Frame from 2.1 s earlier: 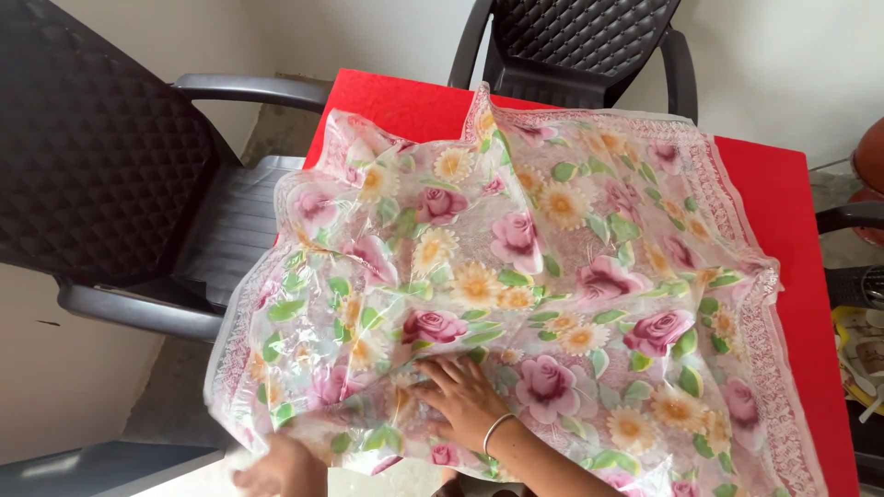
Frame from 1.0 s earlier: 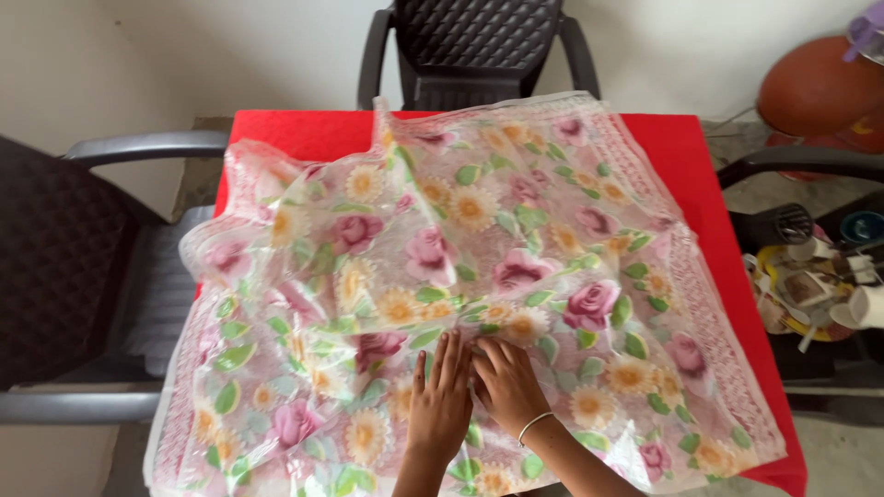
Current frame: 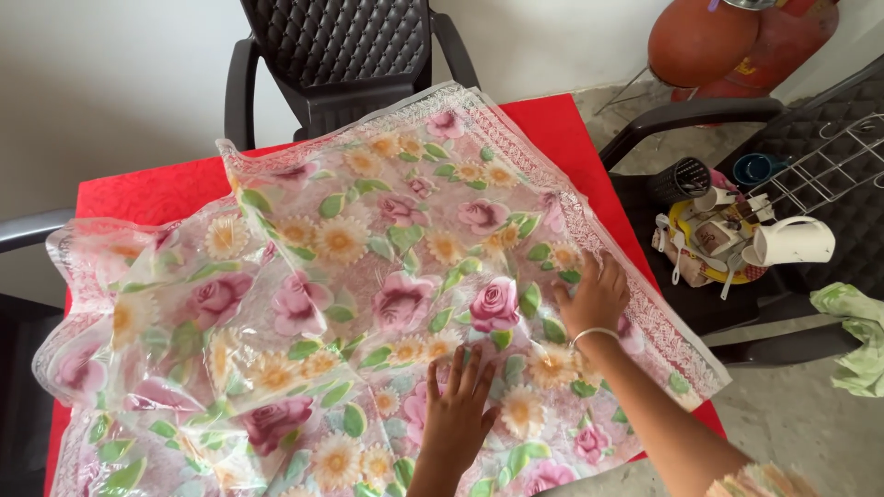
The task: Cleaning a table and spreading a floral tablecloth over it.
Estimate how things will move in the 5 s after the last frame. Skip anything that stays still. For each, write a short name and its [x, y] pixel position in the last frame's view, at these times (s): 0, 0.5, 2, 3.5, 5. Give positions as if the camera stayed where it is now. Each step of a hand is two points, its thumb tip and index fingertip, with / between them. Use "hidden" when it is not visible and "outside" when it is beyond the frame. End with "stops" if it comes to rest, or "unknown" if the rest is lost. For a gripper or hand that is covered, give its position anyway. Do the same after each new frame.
floral plastic tablecloth: [343, 348] [345, 347] [367, 325] [362, 316] [383, 294]
left hand: [499, 409]/[490, 359] [537, 358]/[527, 309] [525, 384]/[532, 325] [543, 356]/[538, 314] [568, 238]/[565, 206]
right hand: [552, 281]/[586, 252] [552, 282]/[608, 237] [619, 240]/[643, 244] [596, 198]/[610, 187] [566, 153]/[573, 152]

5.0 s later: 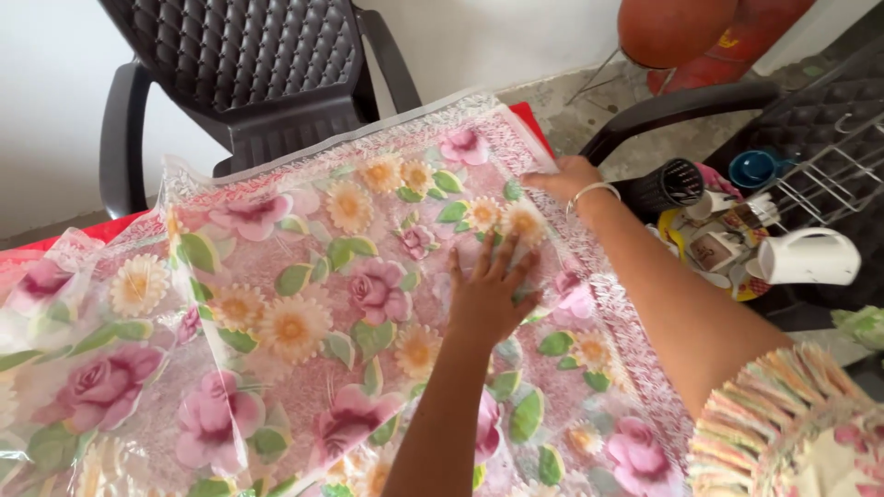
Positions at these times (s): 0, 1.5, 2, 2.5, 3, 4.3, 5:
floral plastic tablecloth: [297, 400] [312, 401] [300, 411] [298, 421] [289, 433] [296, 462] [256, 486]
left hand: [538, 296]/[531, 253] [508, 271]/[504, 232] [517, 297]/[508, 249] [531, 323]/[522, 276] [526, 367]/[508, 314] [417, 419]/[399, 373] outside/[316, 473]
right hand: [528, 177]/[538, 172] [527, 309]/[537, 267] [544, 316]/[558, 276] [579, 306]/[618, 273] [585, 305]/[623, 274] [375, 449]/[372, 392] [366, 459]/[362, 403]

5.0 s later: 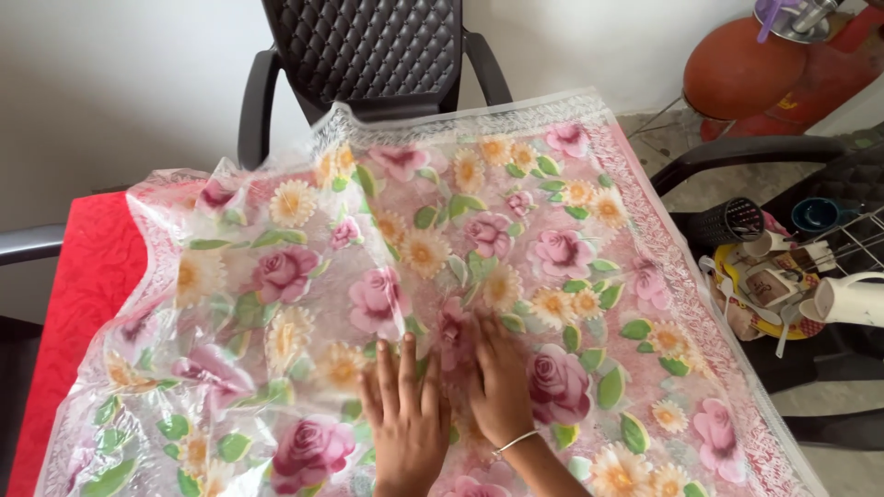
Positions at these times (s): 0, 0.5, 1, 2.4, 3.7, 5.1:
left hand: [443, 395]/[436, 354] [254, 314]/[222, 300] [192, 312]/[138, 319] [113, 338]/[111, 331] [371, 394]/[367, 359] outside/[368, 455]
right hand: [467, 357]/[467, 317] [419, 361]/[424, 321] [420, 364]/[426, 329] [420, 360]/[425, 320] [407, 389]/[407, 346] [396, 474]/[393, 424]

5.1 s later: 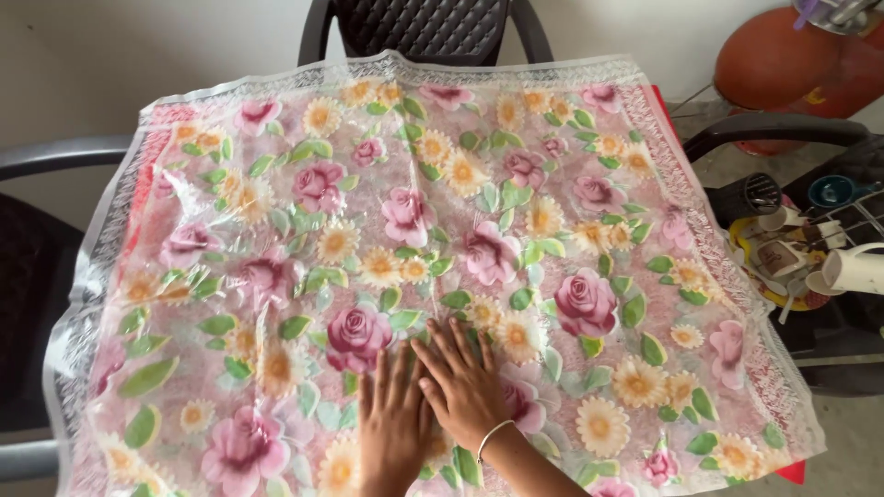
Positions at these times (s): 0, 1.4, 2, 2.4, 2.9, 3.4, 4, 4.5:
left hand: [417, 392]/[407, 353] [137, 431]/[102, 433] [292, 331]/[271, 297] [375, 304]/[366, 268] [405, 309]/[401, 275] [421, 282]/[405, 242] [423, 280]/[415, 241] [420, 259]/[402, 222]
right hand: [431, 370]/[430, 329] [431, 376]/[428, 332] [408, 335]/[409, 293] [399, 314]/[410, 271] [411, 301]/[413, 275] [423, 263]/[425, 235] [460, 193]/[462, 189] [460, 217]/[489, 178]

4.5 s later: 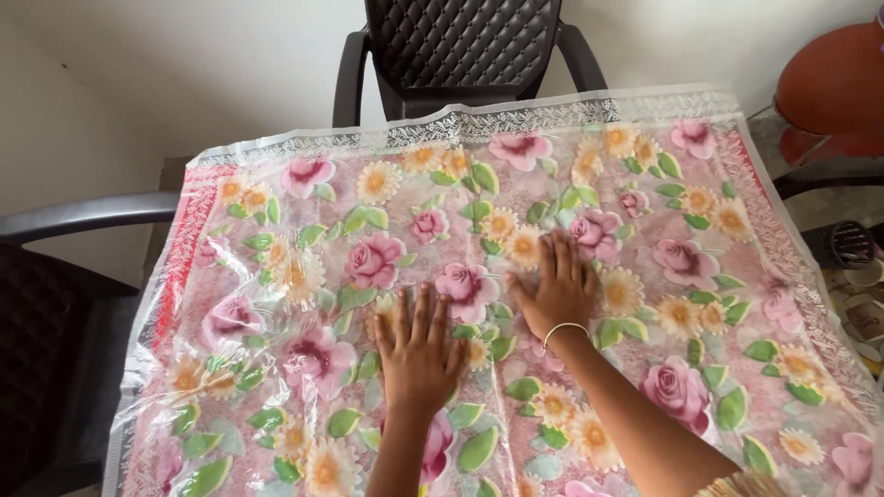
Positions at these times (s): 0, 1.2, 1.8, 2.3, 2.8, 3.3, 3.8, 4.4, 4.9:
floral plastic tablecloth: [477, 345] [466, 338] [467, 332] [458, 321] [462, 317] [461, 316] [466, 314] [465, 311] [463, 306]
left hand: [459, 337]/[439, 293] [464, 267]/[452, 243] [456, 237]/[445, 197] [451, 239]/[446, 200] [461, 234]/[439, 201] [439, 200]/[425, 172] [389, 168]/[377, 157] [299, 180]/[295, 167] [249, 172]/[227, 167]
right hand: [502, 281]/[536, 236] [452, 179]/[455, 148] [430, 179]/[439, 142] [423, 176]/[441, 190] [421, 155]/[427, 114] [442, 180]/[437, 153] [438, 182]/[446, 152] stops

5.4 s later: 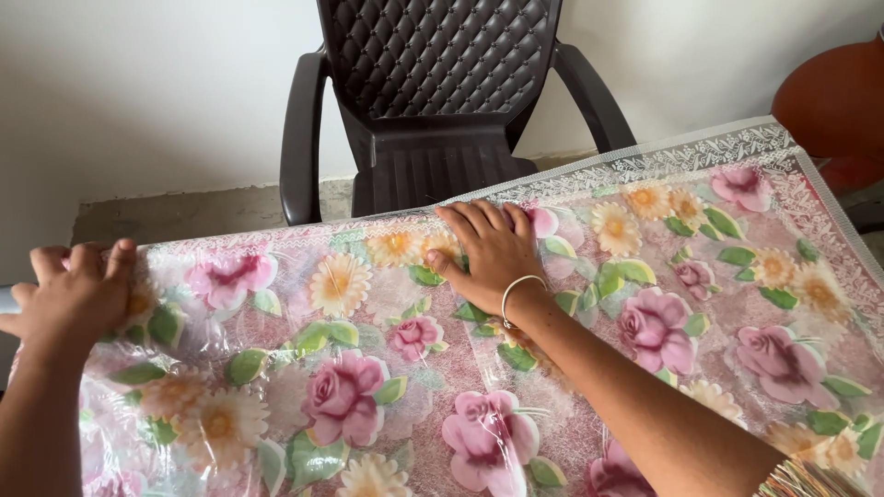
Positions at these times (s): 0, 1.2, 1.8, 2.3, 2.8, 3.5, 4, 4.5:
floral plastic tablecloth: [481, 421] [483, 421] [463, 418] [466, 398] [460, 393] [464, 378] [482, 370] [487, 382]
left hand: [124, 245]/[96, 242] [446, 206]/[435, 181] [509, 196]/[493, 169] [514, 198]/[490, 187] [614, 185]/[595, 172] [634, 178]/[624, 164] [694, 181]/[662, 171] [701, 188]/[673, 156]
right hand: [432, 256]/[443, 206] [457, 228]/[453, 196] [526, 203]/[521, 175] [612, 181]/[605, 169] [645, 173]/[637, 168] [693, 164]/[703, 164] [732, 160]/[750, 147] [776, 231]/[790, 200]

